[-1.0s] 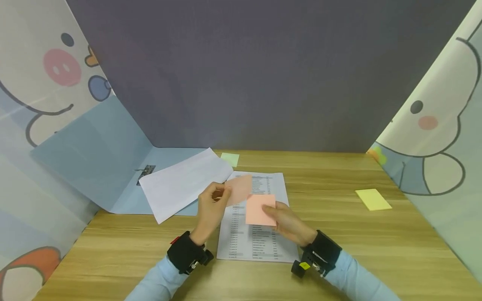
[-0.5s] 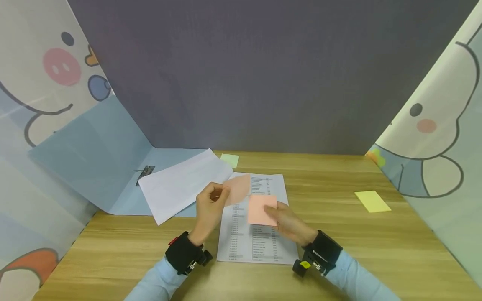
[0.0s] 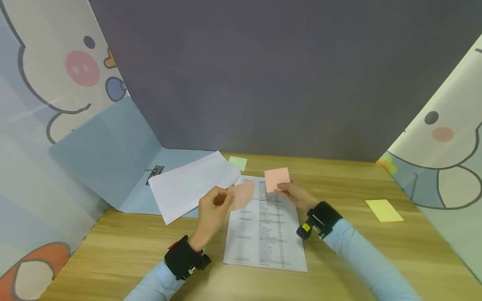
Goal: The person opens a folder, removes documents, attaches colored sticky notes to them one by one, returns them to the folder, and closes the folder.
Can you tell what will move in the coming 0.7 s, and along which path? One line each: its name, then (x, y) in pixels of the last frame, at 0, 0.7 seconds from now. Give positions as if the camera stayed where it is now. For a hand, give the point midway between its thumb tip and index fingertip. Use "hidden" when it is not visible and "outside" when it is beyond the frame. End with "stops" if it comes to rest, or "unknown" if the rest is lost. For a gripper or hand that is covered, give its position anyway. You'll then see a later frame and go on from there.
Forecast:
pink sticky note pad: (277, 180) (262, 163)
right hand: (278, 184) (266, 165)

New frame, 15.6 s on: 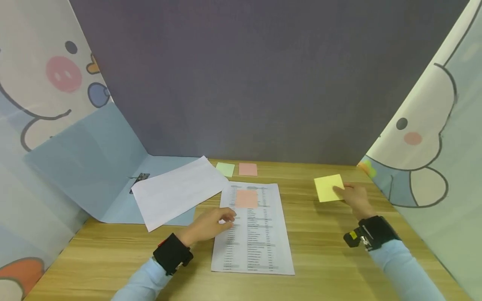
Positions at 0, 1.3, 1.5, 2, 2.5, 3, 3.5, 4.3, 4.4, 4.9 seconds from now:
yellow sticky note pad: hidden (261, 215) (258, 216) (256, 216) (255, 216) (254, 216) (253, 216) (253, 219) stops
left hand: (233, 223) (250, 216) (247, 214) (244, 210) (257, 227) (256, 231) (254, 230) (250, 223) stops

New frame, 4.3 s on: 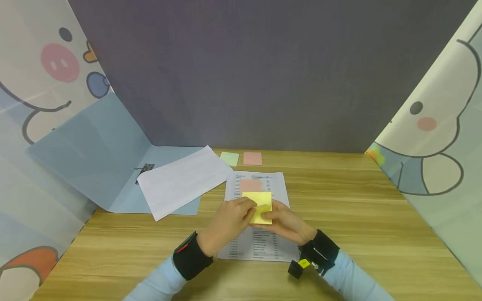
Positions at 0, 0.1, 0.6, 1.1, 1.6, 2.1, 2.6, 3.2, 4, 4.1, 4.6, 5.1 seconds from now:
yellow sticky note pad: (258, 211) (258, 212) (260, 214) (259, 210) (257, 207) (258, 207) (258, 206) (259, 205) (290, 168) (292, 166) (282, 160) (282, 161)
single yellow sticky note: (258, 201) (258, 202) (258, 200) (257, 198) (255, 197) (254, 195) (253, 193) (247, 192) (247, 196) (248, 196) (244, 198) (243, 197)
left hand: (255, 213) (256, 214) (258, 215) (254, 211) (251, 208) (249, 206) (246, 203) (241, 200) (239, 202) stops
right hand: (258, 210) (258, 210) (255, 202) (256, 201) (256, 202) (257, 201) (260, 201) (261, 202) (292, 173) (294, 171) (291, 166) (287, 163)

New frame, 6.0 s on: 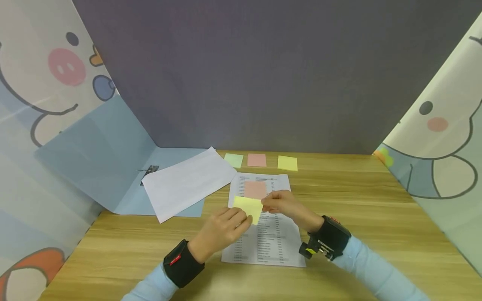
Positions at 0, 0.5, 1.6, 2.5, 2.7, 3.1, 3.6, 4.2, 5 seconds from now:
single yellow sticky note: (248, 209) (253, 215) (260, 223) (262, 214) stops
left hand: (247, 221) (240, 212) (247, 213) (249, 207) (248, 206) (249, 207) (248, 206) (245, 205) (244, 207)
right hand: (262, 208) (267, 207) (274, 215) (274, 209) stops

